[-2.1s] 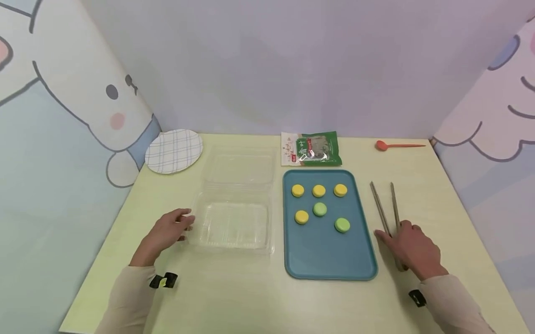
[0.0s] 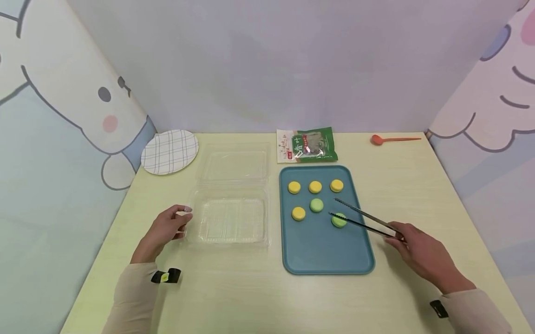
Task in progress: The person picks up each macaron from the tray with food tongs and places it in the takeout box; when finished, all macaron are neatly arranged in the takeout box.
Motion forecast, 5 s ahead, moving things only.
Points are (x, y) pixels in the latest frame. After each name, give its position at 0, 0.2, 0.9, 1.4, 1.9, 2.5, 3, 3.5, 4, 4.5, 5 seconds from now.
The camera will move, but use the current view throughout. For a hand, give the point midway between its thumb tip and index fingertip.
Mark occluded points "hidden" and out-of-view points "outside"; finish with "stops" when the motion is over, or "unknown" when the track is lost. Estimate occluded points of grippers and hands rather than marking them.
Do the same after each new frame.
metal food tongs: (375, 225) (375, 228) (375, 232) (372, 228) (350, 213) (315, 200) (291, 199) (277, 199) stops
green macaron: (339, 220) (339, 220) (339, 220) (336, 214) (313, 204) (279, 194) (256, 198) (245, 201) (247, 205) stops
right hand: (392, 237) (393, 242) (397, 246) (394, 241) (369, 225) (333, 210) (306, 205) (287, 204) (283, 200) (286, 200) (287, 205)

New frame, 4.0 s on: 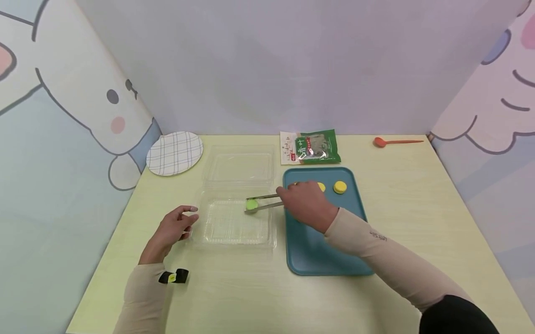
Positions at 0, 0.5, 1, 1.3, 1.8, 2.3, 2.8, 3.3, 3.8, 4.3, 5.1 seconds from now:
metal food tongs: (278, 199) (278, 200) (282, 200) (286, 203) (297, 204) (322, 204) (340, 211) (354, 216) (356, 219) (356, 219) (349, 207)
green macaron: (321, 206) (321, 206) (321, 206) (321, 206) (321, 206) (321, 206) (321, 206) (321, 206) (320, 206) (321, 205) (310, 194)
right hand: (288, 200) (290, 200) (292, 206) (298, 211) (310, 211) (338, 216) (357, 224) (371, 230) (374, 233) (375, 232) (368, 217)

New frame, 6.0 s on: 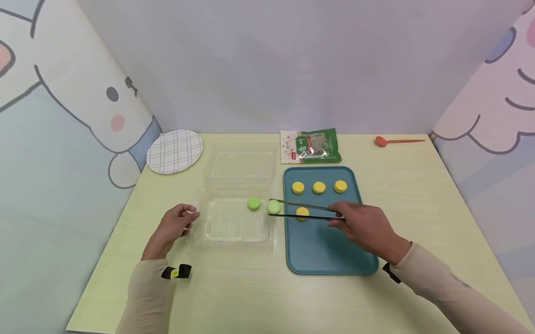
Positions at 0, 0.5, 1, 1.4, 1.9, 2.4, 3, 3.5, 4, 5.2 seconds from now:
metal food tongs: (312, 212) (295, 219) (287, 221) (282, 221) (280, 222) (284, 221) (305, 209) (330, 206) (339, 218) (342, 217)
green macaron: (273, 207) (258, 220) (251, 225) stops
right hand: (332, 222) (311, 226) (297, 227) (291, 226) (292, 227) (298, 227) (321, 219) (345, 218) (356, 228) (358, 228)

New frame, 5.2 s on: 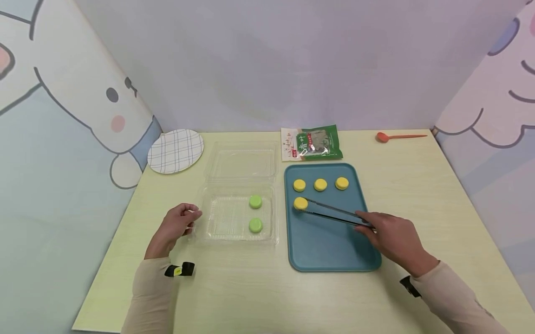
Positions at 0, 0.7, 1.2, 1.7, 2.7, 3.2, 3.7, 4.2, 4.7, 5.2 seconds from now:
metal food tongs: (344, 214) (304, 202) (288, 201) (276, 200) (274, 201) (285, 199) (302, 199) (319, 200) (341, 201) (362, 202)
yellow macaron: (300, 203) (263, 194) (247, 197) (239, 199) stops
right hand: (360, 225) (322, 213) (300, 211) (284, 209) (284, 209) (297, 207) (318, 210) (336, 214) (358, 216) (380, 217)

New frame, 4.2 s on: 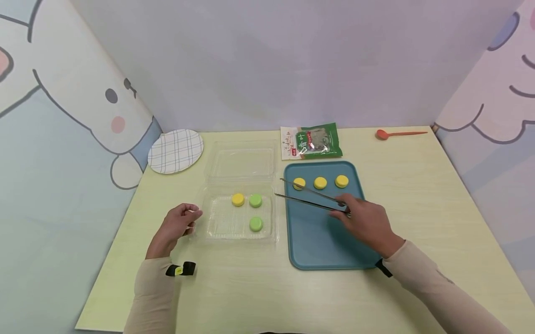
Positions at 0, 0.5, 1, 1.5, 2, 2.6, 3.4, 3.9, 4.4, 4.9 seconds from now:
metal food tongs: (318, 199) (340, 199) (361, 200) (375, 201) (377, 201) (377, 200) (365, 195) (346, 192) (323, 195) (306, 203)
yellow macaron: (342, 181) (342, 181) (342, 181) (342, 181) (342, 180) (342, 180) (326, 176) (307, 176) (284, 183) (267, 196)
right hand: (336, 212) (357, 214) (380, 215) (393, 216) (397, 217) (396, 216) (384, 210) (365, 206) (342, 206) (324, 213)

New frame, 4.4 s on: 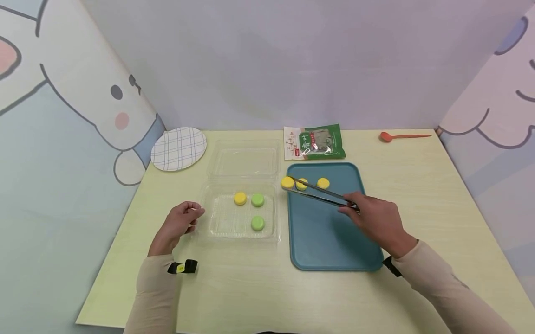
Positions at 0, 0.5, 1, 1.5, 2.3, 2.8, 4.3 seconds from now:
metal food tongs: (326, 196) (309, 203) (294, 212) (277, 220) (273, 222) (273, 221) (314, 205)
yellow macaron: (288, 183) (269, 195) (254, 209) (238, 221) stops
right hand: (345, 207) (327, 213) (306, 221) (286, 226) (284, 230) (284, 226) (330, 216)

